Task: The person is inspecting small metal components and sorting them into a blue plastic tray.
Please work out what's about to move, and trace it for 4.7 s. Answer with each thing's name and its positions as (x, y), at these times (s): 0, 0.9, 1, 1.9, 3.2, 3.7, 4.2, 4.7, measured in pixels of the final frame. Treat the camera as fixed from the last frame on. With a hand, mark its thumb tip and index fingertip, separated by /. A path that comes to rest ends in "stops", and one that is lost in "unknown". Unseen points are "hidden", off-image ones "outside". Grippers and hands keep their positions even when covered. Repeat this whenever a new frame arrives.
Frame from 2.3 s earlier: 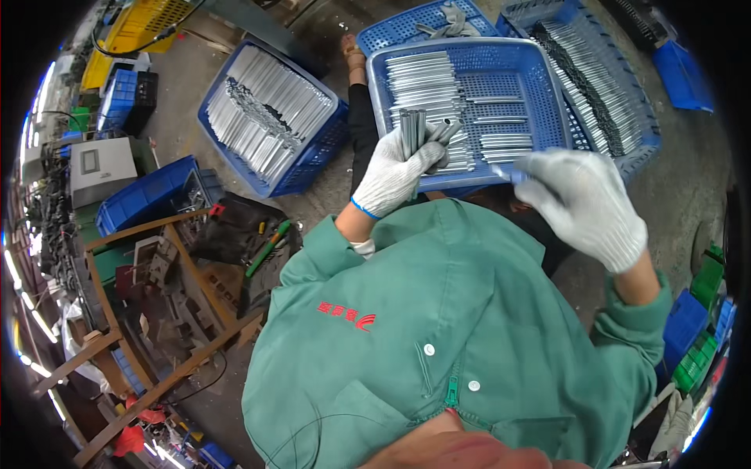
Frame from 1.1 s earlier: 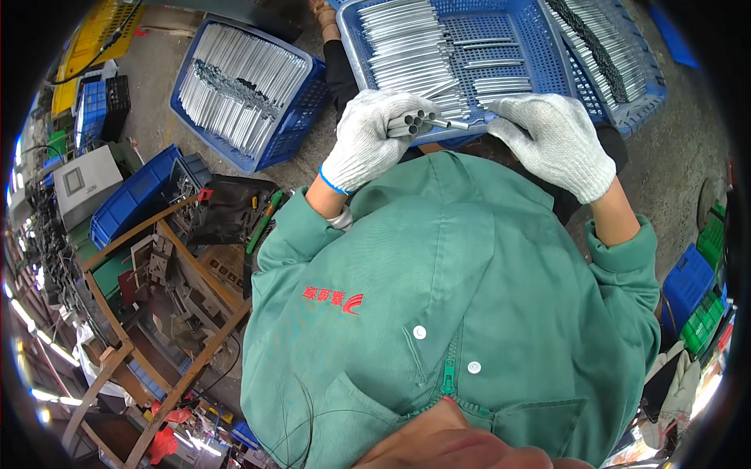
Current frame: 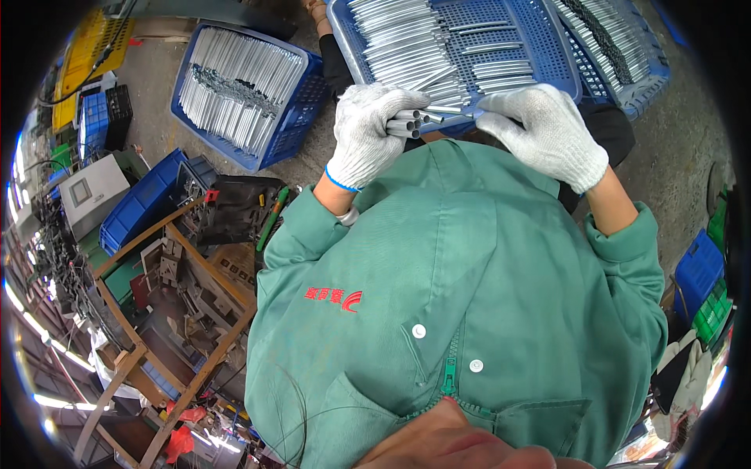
bunch of silver metal tubes: (406, 121) (412, 73) (404, 62) hidden (397, 119) (402, 123) stops
small blue-handled deburring tool: (472, 115) (498, 96) (497, 96) (437, 100) (455, 115) (452, 116) (446, 121) (445, 119)
left hand: (408, 119)/(424, 102) (404, 78)/(412, 65) (401, 66)/(409, 55) (181, 282)/(196, 274) (403, 125)/(406, 107) (406, 127)/(413, 109) stops
right hand: (484, 119)/(492, 120) (507, 101)/(502, 114) (507, 103)/(501, 114) (440, 103)/(439, 89) (469, 118)/(467, 100) (463, 117)/(472, 109) (459, 125)/(469, 126) (461, 128)/(461, 115)

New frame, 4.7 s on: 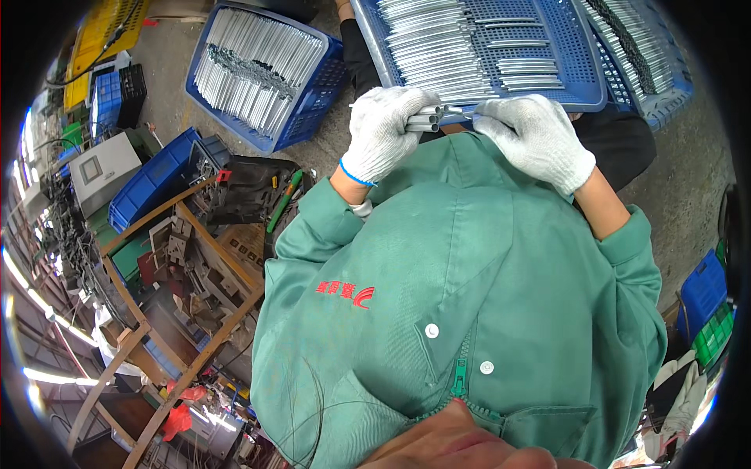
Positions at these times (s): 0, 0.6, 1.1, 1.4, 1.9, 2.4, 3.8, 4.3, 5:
bunch of silver metal tubes: (422, 117) (445, 83) (437, 98) (442, 106) (439, 109) (439, 112) (449, 103) (452, 106) (451, 100)
small blue-handled deburring tool: (467, 114) (508, 95) (493, 108) (488, 109) (484, 108) (483, 113) (492, 109) (488, 109) (489, 102)
left hand: (426, 116)/(438, 102) (445, 88)/(447, 79) (436, 110)/(443, 92) (437, 114)/(450, 101) (443, 112)/(455, 96) (441, 115)/(456, 100) (444, 111)/(451, 100) (449, 111)/(460, 97) (452, 103)/(459, 91)
right hand: (483, 124)/(483, 110) (517, 104)/(520, 101) (502, 114)/(506, 104) (500, 114)/(505, 106) (496, 114)/(504, 113) (494, 117)/(500, 110) (502, 113)/(505, 103) (499, 113)/(507, 114) (493, 109)/(497, 107)

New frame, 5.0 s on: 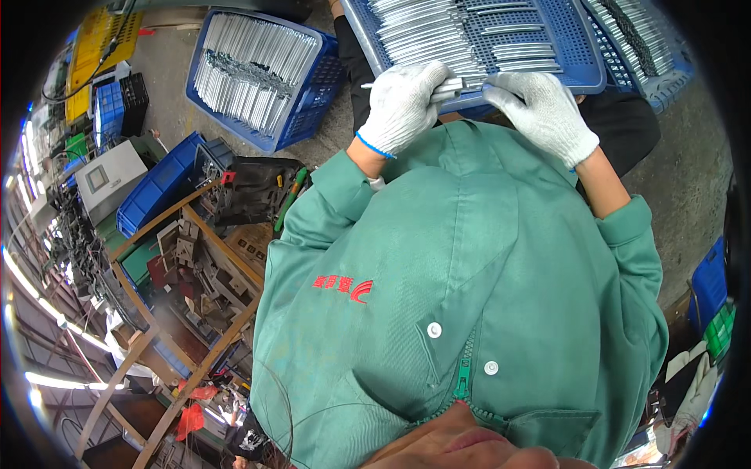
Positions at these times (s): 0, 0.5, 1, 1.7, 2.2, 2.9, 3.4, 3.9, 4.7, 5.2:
bunch of silver metal tubes: (444, 88) (444, 63) (437, 86) (438, 95) (435, 94) (440, 62) (437, 93) (438, 94) (436, 82) (440, 60)
small blue-handled deburring tool: (482, 88) (498, 78) (485, 93) (478, 99) (472, 95) (495, 82) (480, 93) (484, 88) (489, 76) (502, 82)
left hand: (445, 91)/(450, 78) (439, 67)/(434, 56) (442, 91)/(444, 76) (436, 104)/(447, 90) (436, 101)/(445, 88) (428, 64)/(434, 52) (438, 93)/(453, 86) (454, 91)/(455, 80) (450, 79)/(450, 68) (436, 65)/(431, 55)
right hand: (486, 95)/(491, 92) (506, 85)/(511, 81) (494, 100)/(500, 91) (491, 101)/(499, 95) (484, 100)/(489, 99) (502, 91)/(506, 84) (494, 99)/(499, 85) (494, 93)/(499, 89) (493, 83)/(496, 79) (506, 89)/(511, 79)

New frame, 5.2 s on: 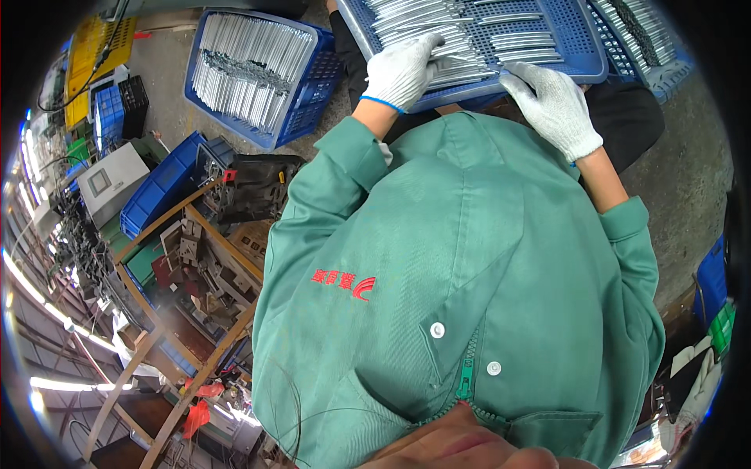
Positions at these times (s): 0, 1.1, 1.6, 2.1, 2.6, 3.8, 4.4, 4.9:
bunch of silver metal tubes: (437, 52) (433, 83) (435, 81) (445, 51) hidden hidden hidden hidden
bunch of silver metal tubes: (523, 46) (523, 46) (523, 46) (523, 46) (523, 46) (521, 44) (523, 51) outside
small blue-handled deburring tool: (500, 72) (481, 80) (476, 84) (513, 66) (547, 47) outside outside (563, 2)
left hand: (433, 56)/(427, 46) (454, 88)/(451, 75) (451, 86)/(450, 73) (457, 54)/(452, 43) (477, 42)/(480, 27) (507, 58)/(499, 25) (511, 64)/(504, 51) outside
right hand: (505, 79)/(510, 68) (489, 81)/(500, 83) (481, 94)/(493, 89) (520, 70)/(517, 71) (550, 48)/(543, 49) outside outside (573, 5)/(557, 4)

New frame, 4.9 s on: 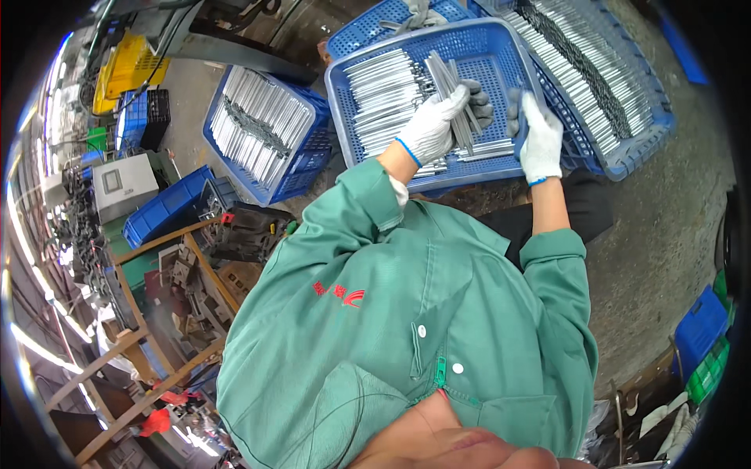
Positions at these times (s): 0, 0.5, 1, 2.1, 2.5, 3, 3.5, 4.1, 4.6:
bunch of silver metal tubes: (453, 101) (421, 113) (341, 138) (349, 185) (344, 189) (342, 189) (377, 157) (369, 159) (362, 168)
small blue-handled deburring tool: (516, 94) (478, 106) (435, 122) (407, 175) (405, 178) (405, 180) (432, 160) (428, 169) (416, 175)
left hand: (467, 88)/(478, 88) (420, 106)/(438, 94) (370, 148)/(376, 130) (359, 186)/(364, 174) (357, 189)/(364, 175) (353, 186)/(364, 173) (378, 166)/(385, 148) (379, 166)/(387, 157) (382, 178)/(378, 174)
right hand: (525, 96)/(511, 96) (461, 115)/(434, 105) (441, 123)/(430, 123) (412, 181)/(424, 170) (410, 179)/(422, 171) (416, 182)/(424, 171) (438, 165)/(446, 153) (434, 174)/(442, 163) (425, 180)/(429, 165)

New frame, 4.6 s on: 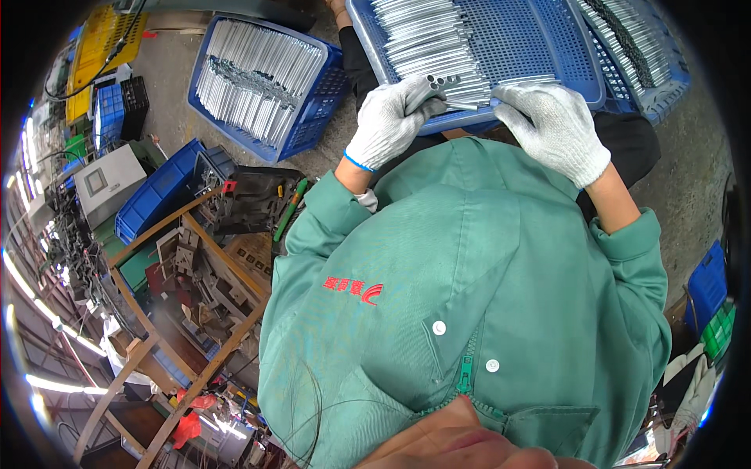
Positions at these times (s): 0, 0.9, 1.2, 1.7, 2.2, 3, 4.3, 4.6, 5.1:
bunch of silver metal tubes: (424, 91) (422, 101) (424, 99) (432, 84) (429, 89) (433, 104) (430, 71) (433, 66) (435, 91)
small blue-handled deburring tool: (489, 102) (486, 95) (486, 98) (506, 86) (494, 93) (486, 107) (501, 87) (506, 87) (489, 102)
left hand: (439, 107)/(434, 103) (418, 109)/(434, 96) (427, 101)/(435, 89) (436, 86)/(438, 70) (439, 100)/(435, 96) (435, 106)/(444, 96) (431, 78)/(434, 59) (439, 81)/(433, 66) (451, 103)/(451, 93)
right hand: (503, 106)/(502, 92) (502, 105)/(505, 93) (499, 104)/(500, 92) (514, 92)/(517, 84) (506, 100)/(508, 86) (506, 109)/(507, 94) (511, 88)/(515, 80) (514, 95)/(516, 86) (503, 110)/(505, 94)

